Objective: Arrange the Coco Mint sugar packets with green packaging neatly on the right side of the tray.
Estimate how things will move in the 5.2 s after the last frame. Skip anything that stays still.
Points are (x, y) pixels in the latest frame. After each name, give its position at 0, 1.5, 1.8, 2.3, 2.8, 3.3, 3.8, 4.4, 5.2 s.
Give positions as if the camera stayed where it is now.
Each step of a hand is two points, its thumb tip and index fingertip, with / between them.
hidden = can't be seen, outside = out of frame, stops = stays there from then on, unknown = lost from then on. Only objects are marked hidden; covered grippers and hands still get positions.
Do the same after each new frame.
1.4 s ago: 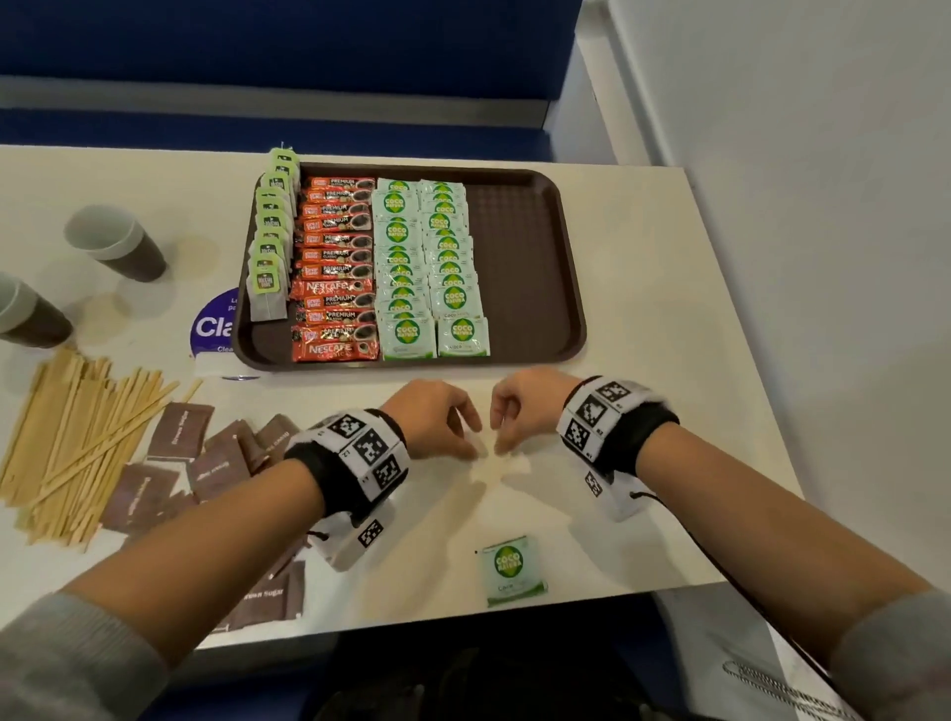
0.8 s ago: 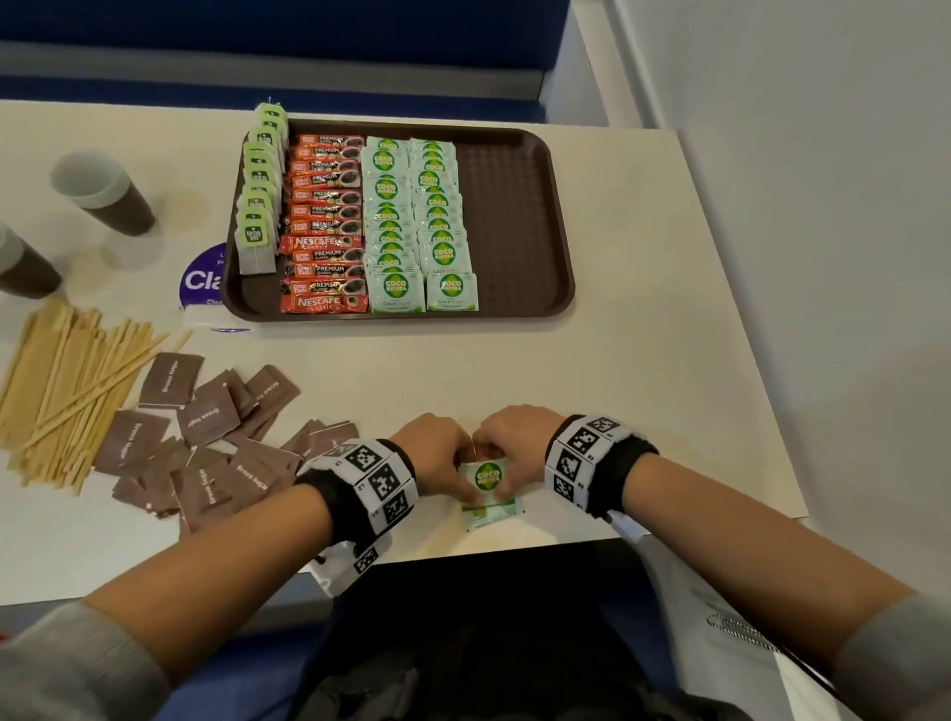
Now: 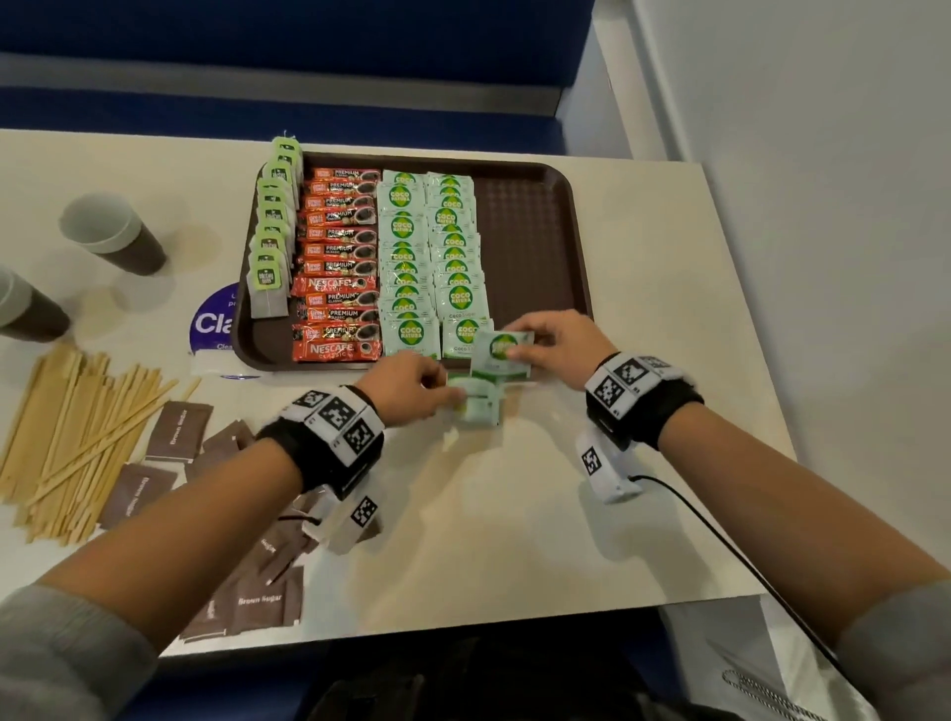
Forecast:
green Coco sugar packet: (501, 352) (462, 329) (470, 329) (465, 330) (470, 328) (467, 318) (466, 326) (466, 326) hidden
green Coco sugar packet: (475, 398) (414, 365) (424, 366) (418, 368) (424, 366) (427, 358) (449, 325) (461, 289) (468, 338)
left hand: (464, 389)/(449, 401) (445, 324)/(437, 330) (455, 328)/(441, 339) (449, 327)/(435, 338) (455, 326)/(440, 336) (448, 319)/(439, 323) (454, 285)/(448, 286) (451, 270)/(450, 264) (454, 309)/(452, 298)
right hand: (507, 355)/(499, 340) (479, 343)/(493, 329) (494, 321)/(499, 315) (487, 328)/(491, 328) (491, 313)/(496, 318) (490, 311)/(496, 314) (473, 282)/(487, 295) (456, 298)/(453, 281) (478, 334)/(474, 320)

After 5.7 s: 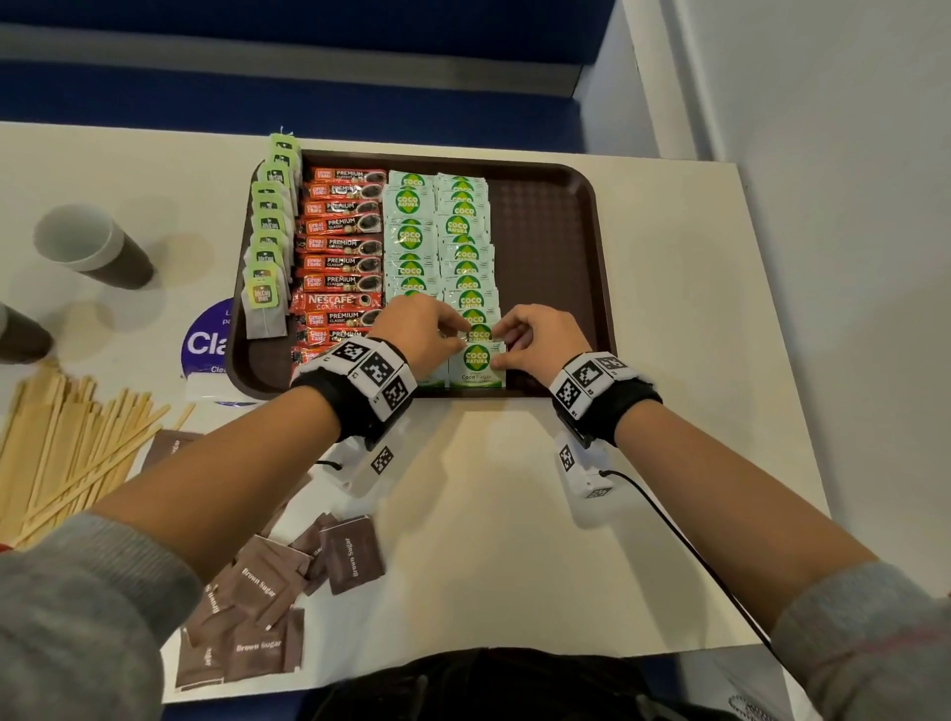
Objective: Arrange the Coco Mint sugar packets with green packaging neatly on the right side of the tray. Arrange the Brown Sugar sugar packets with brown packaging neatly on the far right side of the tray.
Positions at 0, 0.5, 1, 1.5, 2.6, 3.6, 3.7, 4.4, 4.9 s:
bunch of brown sugar packets: (340, 547) (340, 547) (275, 497) (313, 467) (307, 504) (381, 379) (387, 375) (456, 316) (458, 261)
left hand: (464, 334)/(468, 323) (365, 418)/(356, 389) (213, 523)/(240, 440) (253, 504)/(252, 463) (270, 504)/(332, 434) (284, 486)/(294, 465) (294, 470)/(306, 434) (464, 318)/(452, 295) (463, 250)/(454, 241)
right hand: (488, 364)/(494, 339) (372, 458)/(372, 410) (330, 581)/(296, 510) (327, 491)/(331, 460) (292, 563)/(285, 525) (357, 396)/(364, 372) (362, 388)/(371, 366) (456, 333)/(467, 298) (509, 259)/(511, 243)

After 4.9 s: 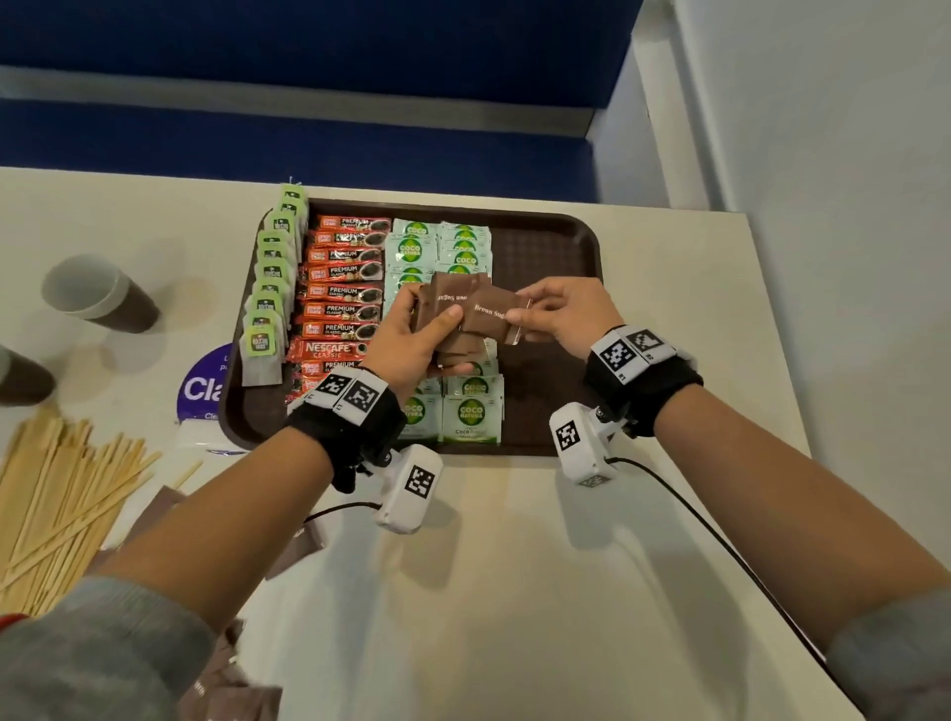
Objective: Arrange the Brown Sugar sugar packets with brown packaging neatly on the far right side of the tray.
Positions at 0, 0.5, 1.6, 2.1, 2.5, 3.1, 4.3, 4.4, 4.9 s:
bunch of brown sugar packets: (455, 315) (443, 271) (448, 271) (450, 276) (448, 281) (446, 279) (453, 275) (455, 275) (451, 282)
brown sugar packet: (492, 314) (530, 245) hidden hidden hidden (510, 228) stops
brown sugar packet: hidden (444, 239) (449, 230) (460, 223) (488, 226) (516, 248) hidden hidden (511, 231)
brown sugar packet: hidden hidden hidden hidden hidden hidden (466, 228) (471, 230) (498, 222)
left hand: (459, 307)/(450, 297) (441, 256)/(430, 247) (450, 244)/(440, 238) (450, 241)/(450, 240) (458, 253)/(456, 253) (449, 253)/(449, 253) (467, 256)/(454, 246) (459, 246)/(454, 244) (462, 255)/(461, 239)
right hand: (506, 315)/(509, 298) (551, 242)/(544, 230) (464, 218)/(469, 229) (462, 252)/(464, 235) (485, 218)/(488, 209) (530, 250)/(531, 253) (469, 235)/(471, 242) (472, 243)/(472, 244) (501, 220)/(498, 214)

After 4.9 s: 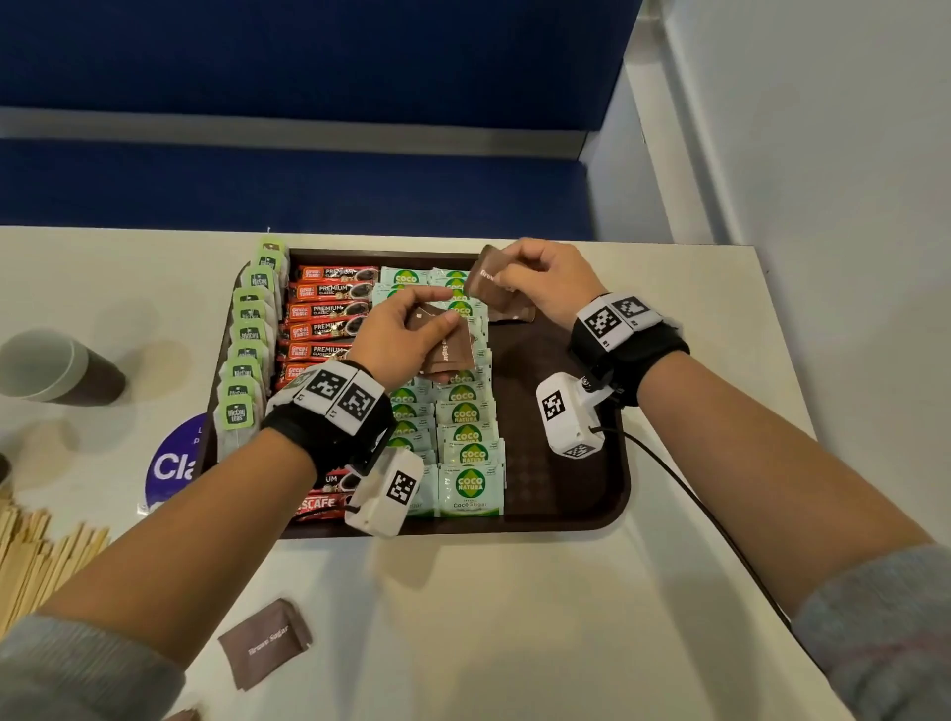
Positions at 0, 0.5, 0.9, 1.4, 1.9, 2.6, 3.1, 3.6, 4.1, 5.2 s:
brown sugar packet: (493, 278) (477, 302) (517, 305) (512, 314) hidden hidden (510, 303) stops
brown sugar packet: hidden hidden hidden hidden (457, 349) (481, 331) (523, 324) (513, 328) stops
left hand: (455, 313)/(453, 294) (454, 314)/(448, 316) (448, 315)/(446, 311) (449, 318)/(445, 313) (468, 319)/(438, 286) (463, 323)/(447, 297) (451, 323)/(439, 299) (450, 325)/(438, 301) stops
right hand: (497, 274)/(493, 269) (489, 304)/(491, 292) (532, 299)/(538, 291) (524, 312)/(534, 308) (450, 333)/(467, 321) (486, 316)/(488, 300) (541, 321)/(536, 307) (527, 329)/(535, 310) (528, 328)/(541, 305) (530, 304)/(525, 283)

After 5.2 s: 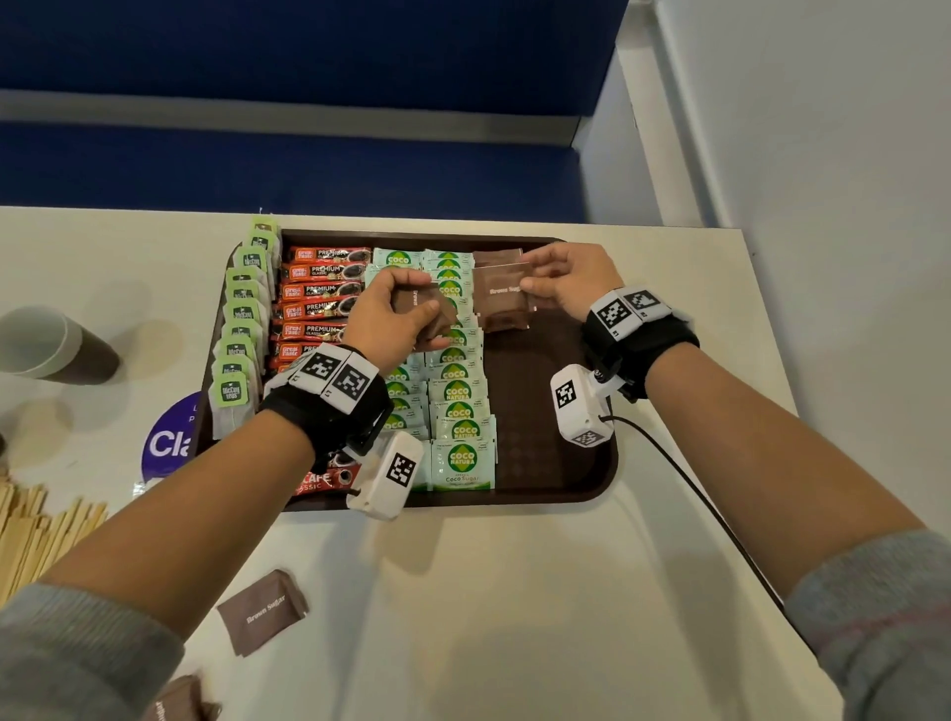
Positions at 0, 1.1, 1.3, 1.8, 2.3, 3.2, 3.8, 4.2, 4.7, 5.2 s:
bunch of brown sugar packets: (426, 309) (425, 316) (437, 309) (454, 333) (469, 329) (441, 333) (444, 332) hidden hidden hidden
brown sugar packet: (502, 288) (505, 321) stops
brown sugar packet: hidden hidden (435, 303) (470, 295) (497, 291) (516, 337) (509, 338) stops
brown sugar packet: hidden hidden hidden hidden hidden hidden hidden (462, 328) (509, 318) (514, 343)
left hand: (435, 305)/(429, 284) (432, 310)/(427, 287) (444, 313)/(430, 269) (471, 309)/(457, 296) (477, 297)/(478, 306) (441, 309)/(445, 292) (443, 317)/(446, 297) (466, 340)/(445, 284) (457, 325)/(447, 294) (464, 330)/(458, 304)
right hand: (520, 284)/(516, 263) (521, 314)/(528, 298) (504, 289)/(514, 283) (475, 287)/(473, 283) (485, 293)/(480, 272) (525, 338)/(532, 324) (518, 335)/(536, 324) (496, 297)/(505, 301) (519, 315)/(519, 307) (524, 345)/(531, 334)

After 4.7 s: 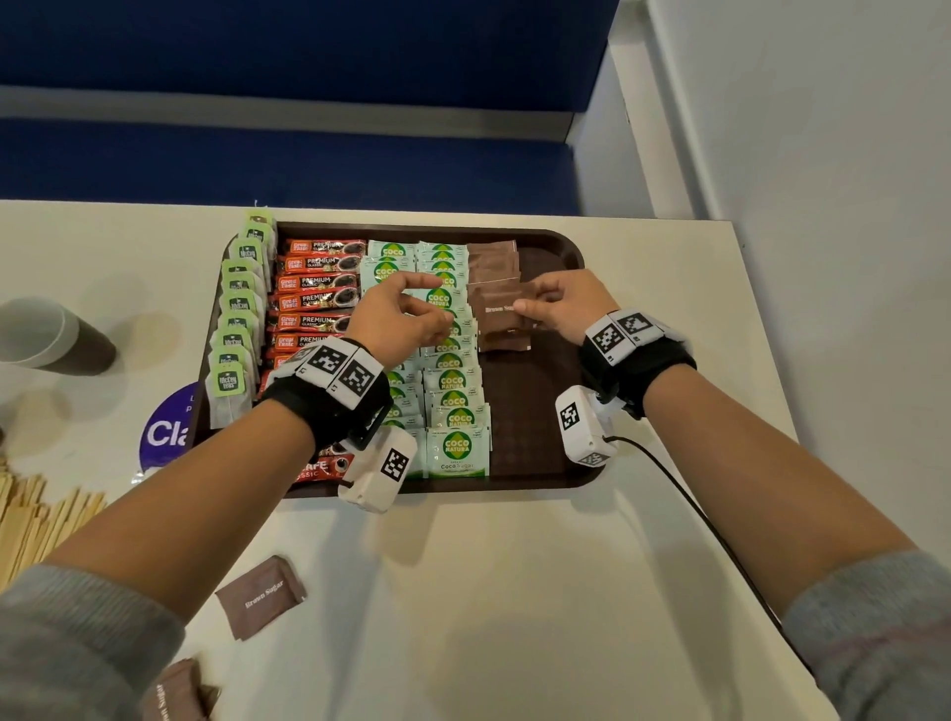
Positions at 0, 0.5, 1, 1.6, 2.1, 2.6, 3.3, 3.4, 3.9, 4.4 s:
brown sugar packet: (502, 308) (508, 334) (503, 342) stops
bunch of brown sugar packets: (177, 693) (177, 693) (177, 693) (177, 693) (177, 693) (199, 696) (258, 620) (261, 618) (264, 601) (275, 585)
left hand: (451, 314)/(441, 284) (458, 319)/(452, 293) (450, 323)/(443, 300) (319, 507)/(314, 475) (235, 578)/(215, 572) (89, 707)/(112, 596) (148, 708)/(165, 617) (159, 703)/(166, 627) (168, 651)/(165, 607) (180, 597)/(182, 561)
right hand: (512, 305)/(512, 298) (518, 336)/(525, 325) (516, 323)/(532, 313) (325, 522)/(330, 490) (229, 687)/(243, 644) outside (250, 653)/(235, 578) (251, 651)/(250, 586) (186, 691)/(191, 608) (220, 647)/(231, 590)

